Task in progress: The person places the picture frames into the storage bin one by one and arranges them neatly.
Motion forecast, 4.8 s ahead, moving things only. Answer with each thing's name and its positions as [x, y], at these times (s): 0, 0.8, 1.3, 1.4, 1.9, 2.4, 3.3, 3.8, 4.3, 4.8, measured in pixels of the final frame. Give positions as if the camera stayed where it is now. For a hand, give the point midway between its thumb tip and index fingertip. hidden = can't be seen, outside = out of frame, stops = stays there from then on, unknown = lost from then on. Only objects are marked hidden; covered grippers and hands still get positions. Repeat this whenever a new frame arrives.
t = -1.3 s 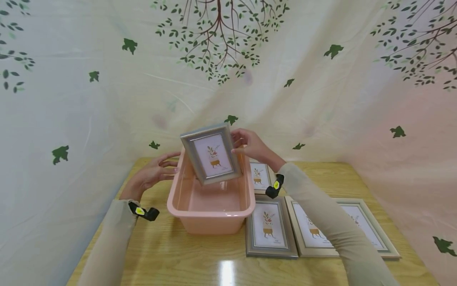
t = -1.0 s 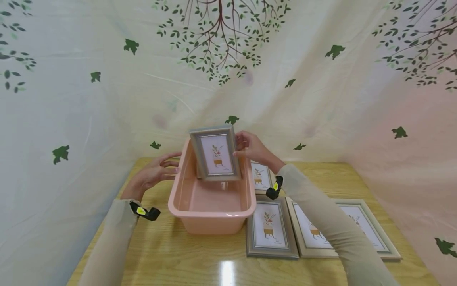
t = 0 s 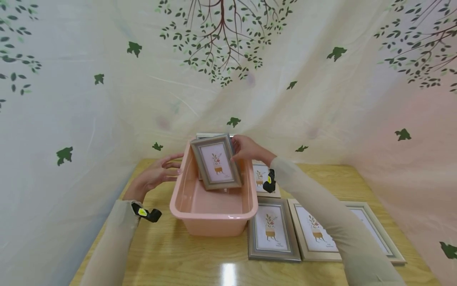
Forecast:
right hand: [231, 153] [228, 141] [237, 146] [238, 147] [236, 149] [235, 147] [236, 143] [237, 141] [238, 141] [256, 138]

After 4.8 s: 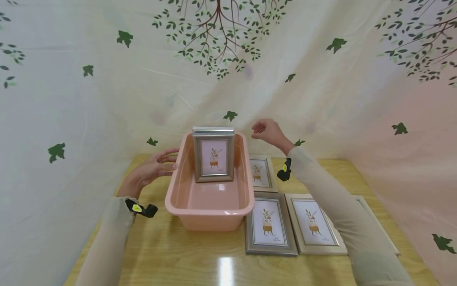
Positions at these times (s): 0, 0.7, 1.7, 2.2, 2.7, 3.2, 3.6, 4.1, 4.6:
right hand: [253, 133] [274, 153] [271, 166] [268, 168] [267, 169] [267, 168] [267, 165] [268, 163] [270, 161]

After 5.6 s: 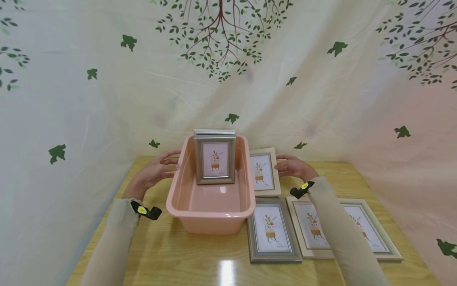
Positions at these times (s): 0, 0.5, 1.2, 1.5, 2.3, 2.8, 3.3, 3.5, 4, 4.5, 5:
small cream picture frame: [261, 172] [262, 171] [265, 168] [266, 166] [274, 154] [278, 145] [283, 137] [282, 134] [269, 127] [249, 128] [234, 137]
right hand: [275, 162] [277, 161] [281, 158] [283, 156] [295, 147] [301, 138] [306, 131] [305, 128] [294, 120] [274, 119] [257, 126]

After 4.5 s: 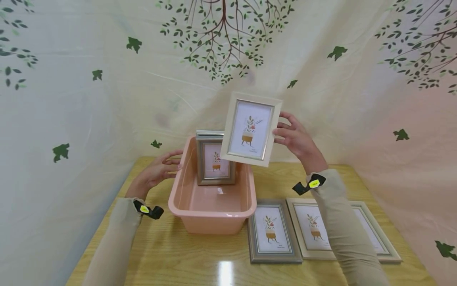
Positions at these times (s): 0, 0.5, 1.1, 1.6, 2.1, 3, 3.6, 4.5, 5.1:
small cream picture frame: [251, 130] [236, 138] [226, 141] [223, 146] [223, 149] [217, 162] [213, 168] stops
right hand: [275, 121] [259, 127] [248, 129] [245, 134] [244, 138] [234, 151] [230, 157] [227, 152] [226, 146]

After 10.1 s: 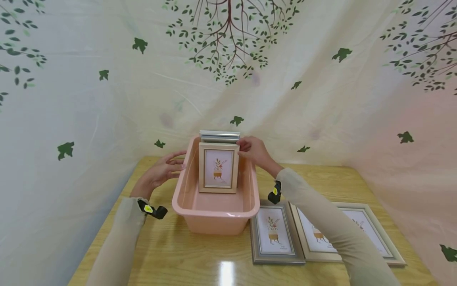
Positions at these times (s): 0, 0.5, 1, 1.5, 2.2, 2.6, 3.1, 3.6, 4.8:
large gray picture frame: [274, 230] [274, 230] [274, 230] [274, 230] [274, 230] [274, 230] [275, 230] [275, 231] [275, 219]
right hand: [238, 149] [243, 147] [257, 151] [270, 178] [277, 200] [276, 202] [276, 204] [276, 204] [278, 192]

